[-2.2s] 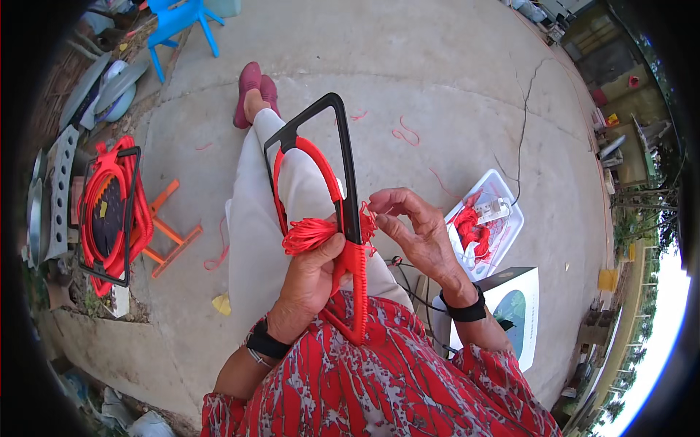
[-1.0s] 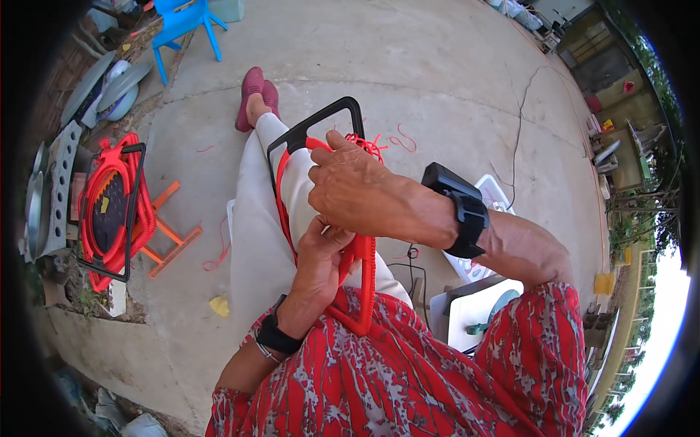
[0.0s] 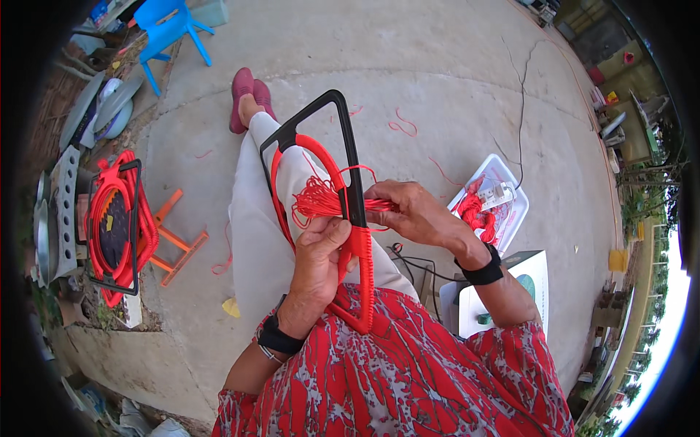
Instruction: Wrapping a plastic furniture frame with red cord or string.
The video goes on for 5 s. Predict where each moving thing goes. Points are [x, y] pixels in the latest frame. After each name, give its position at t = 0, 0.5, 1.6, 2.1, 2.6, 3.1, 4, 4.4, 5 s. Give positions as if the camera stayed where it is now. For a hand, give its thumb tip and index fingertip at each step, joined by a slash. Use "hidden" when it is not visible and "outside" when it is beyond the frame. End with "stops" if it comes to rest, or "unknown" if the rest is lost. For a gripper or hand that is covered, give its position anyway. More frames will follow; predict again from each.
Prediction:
bundle of red cord: [334, 201] [437, 226] [393, 220] [404, 246] [358, 297] [488, 126] [380, 131] [318, 209] [314, 209]
left hand: [344, 223]/[347, 210] [338, 220]/[341, 201] [340, 221]/[353, 210] [336, 219]/[351, 211] [336, 226]/[347, 216] [338, 219]/[351, 218] stops
right hand: [371, 223]/[362, 211] [533, 241]/[508, 216] [361, 243]/[381, 218] [388, 260]/[381, 246] [373, 292]/[356, 275] [442, 151]/[449, 121] [370, 152]/[375, 133] [347, 211]/[341, 207] [389, 223]/[393, 217]

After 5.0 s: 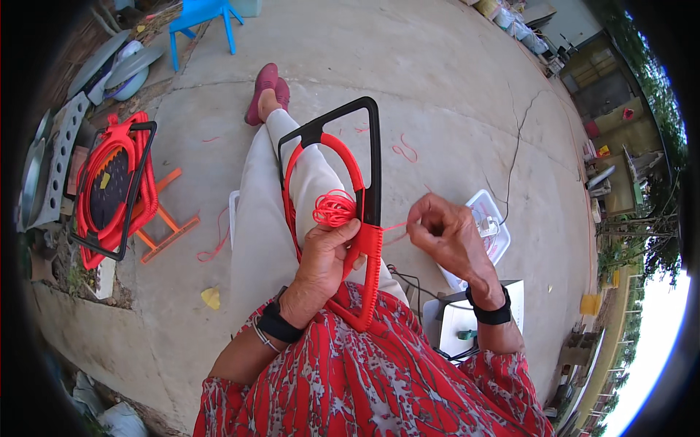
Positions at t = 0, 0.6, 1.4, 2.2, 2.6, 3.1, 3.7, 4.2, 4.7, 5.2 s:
bundle of red cord: [335, 209] [327, 221] [324, 221] [332, 193] [346, 190] [328, 207] [338, 199] [524, 204] [464, 234] [422, 251]
left hand: [352, 219]/[360, 218] [353, 223]/[355, 221] [354, 225]/[351, 214] [359, 217]/[343, 215] [359, 220]/[347, 212] [361, 221]/[342, 198] [369, 217]/[337, 191] [353, 220]/[346, 196] [358, 218]/[364, 209] [351, 211]/[363, 211]
right hand: [406, 231]/[409, 226] [339, 222]/[326, 203] [334, 220]/[329, 203] [345, 186]/[334, 168] [361, 184]/[357, 167] [348, 203]/[349, 194] [356, 199]/[339, 178] [540, 182]/[529, 165] [461, 227]/[459, 227] [413, 244]/[398, 222]

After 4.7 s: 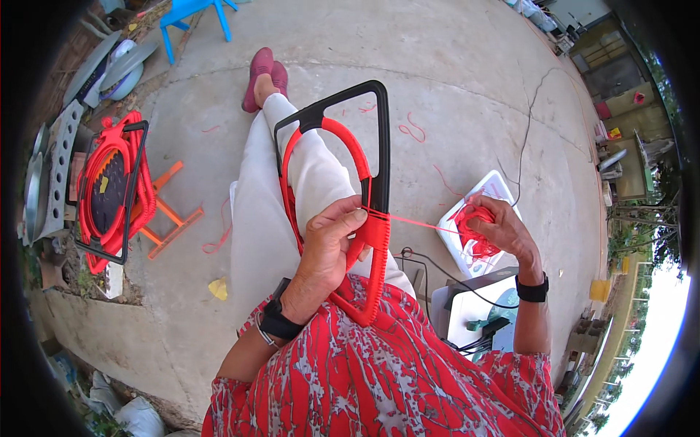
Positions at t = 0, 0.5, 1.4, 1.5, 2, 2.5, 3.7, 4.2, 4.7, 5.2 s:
bundle of red cord: [476, 224] [429, 246] [406, 264] [409, 263] [410, 264] [432, 240] [470, 187] [360, 142] [383, 145] [359, 194]
left hand: [360, 210]/[368, 199] [353, 203]/[366, 201] [358, 215]/[372, 216] [357, 215]/[371, 216] [346, 197]/[374, 211] [358, 207]/[376, 221] [351, 209]/[368, 218] [353, 207]/[367, 214] [356, 206]/[358, 207] [356, 202]/[355, 196]
right hand: [472, 217]/[471, 216] [419, 239]/[404, 213] [399, 266]/[406, 261] [401, 266]/[400, 259] [397, 260]/[402, 261] [429, 214]/[412, 211] [481, 195]/[485, 170] [396, 157]/[396, 128] [350, 187]/[340, 182] [359, 201]/[331, 179]

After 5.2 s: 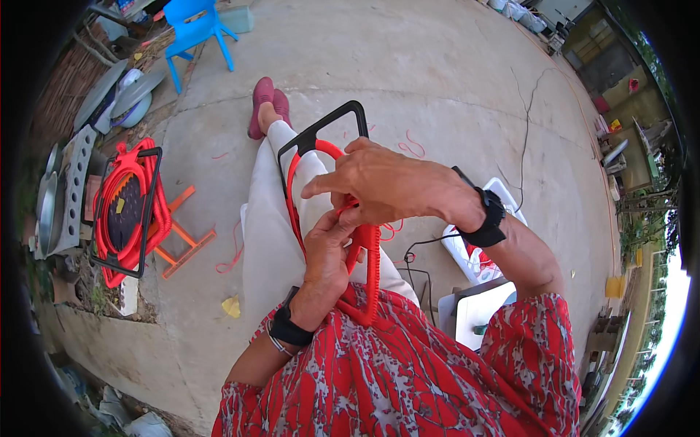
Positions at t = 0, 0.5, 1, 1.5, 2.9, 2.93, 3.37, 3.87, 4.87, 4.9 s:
black plastic frame partly wrapped in red cord: [331, 211] [334, 211] [333, 213] [333, 213] [329, 213] [329, 213] [314, 208] [301, 213] [283, 218] [282, 217]
bundle of red cord: [352, 204] [337, 190] [397, 203] [498, 209] [380, 266] [367, 278] [467, 235] [537, 137] [442, 178] [393, 196]
left hand: [352, 213]/[352, 208] [353, 217]/[357, 208] [350, 217]/[355, 213] [351, 217]/[364, 218] [341, 215]/[357, 213] [341, 214]/[357, 211] [314, 215]/[334, 220] [289, 216]/[309, 219] [261, 218]/[269, 218] [258, 217]/[268, 219]
right hand: [353, 211]/[327, 193] [375, 220]/[368, 207] [408, 204]/[401, 200] [544, 166]/[504, 166] [353, 279]/[362, 278] [343, 287]/[352, 283] [422, 249]/[434, 188] [600, 102]/[578, 55] [434, 208]/[408, 171] [399, 223]/[381, 192]

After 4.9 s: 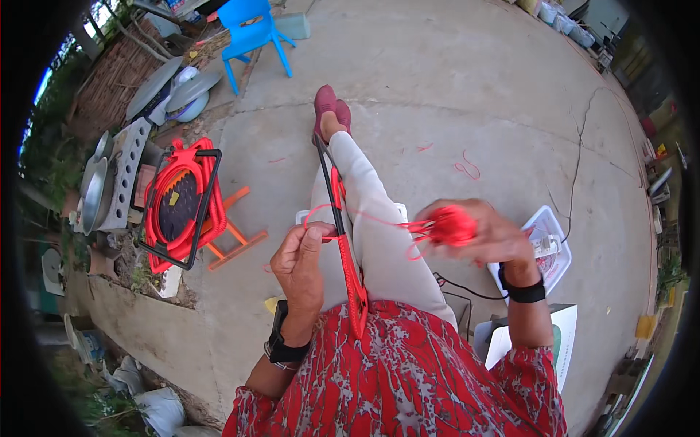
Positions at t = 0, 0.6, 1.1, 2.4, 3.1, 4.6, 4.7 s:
black plastic frame partly wrapped in red cord: [340, 232] [339, 234] [339, 234] [352, 234] [371, 231] [402, 233] [403, 232]
bundle of red cord: [446, 226] [319, 241] [310, 242] [456, 217] [432, 244] hidden [475, 246]
left hand: [318, 231]/[327, 232] [305, 245]/[305, 243] [290, 236]/[291, 237] [343, 229]/[371, 224] [371, 233]/[392, 230] [421, 244]/[433, 247] [420, 245]/[432, 248]
right hand: [449, 253]/[436, 221] [324, 253]/[316, 239] [356, 227]/[346, 215] [448, 214]/[442, 216] [419, 255]/[429, 276] unknown

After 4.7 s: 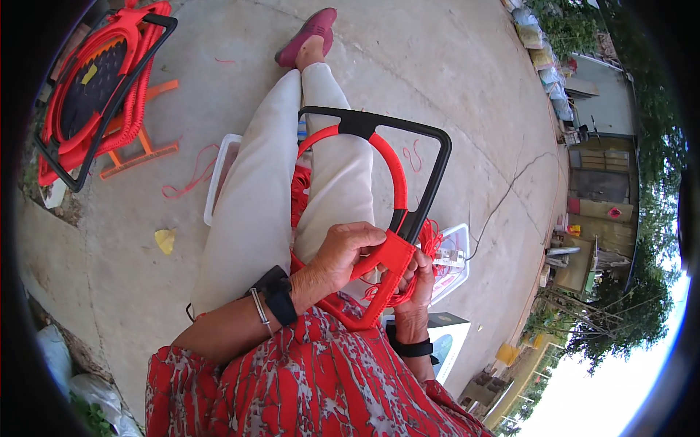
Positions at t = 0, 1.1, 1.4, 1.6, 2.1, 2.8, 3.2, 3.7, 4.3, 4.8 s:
black plastic frame partly wrapped in red cord: [361, 209] [362, 208] [363, 209] [362, 213] [361, 212] [363, 214] [363, 215] [361, 218] [304, 176] [221, 196]
bundle of red cord: [424, 249] [435, 244] [436, 247] [436, 252] [435, 245] [437, 246] [435, 253] [433, 254] [410, 220] [223, 192]
left hand: [378, 232]/[386, 237] [380, 246]/[383, 243] [382, 248]/[385, 246] [380, 249]/[382, 250] [376, 246]/[381, 243] [385, 253]/[382, 254] [384, 244]/[389, 251] [383, 244]/[388, 252] [299, 168]/[322, 169] [151, 232]/[198, 205]
right hand: [422, 250]/[416, 267] [419, 250]/[419, 245] [419, 256]/[418, 248] [417, 262]/[418, 245] [418, 253]/[416, 248] [405, 254]/[409, 248] [404, 255]/[406, 251] [402, 258]/[404, 253] [390, 221]/[378, 210] [214, 240]/[204, 236]

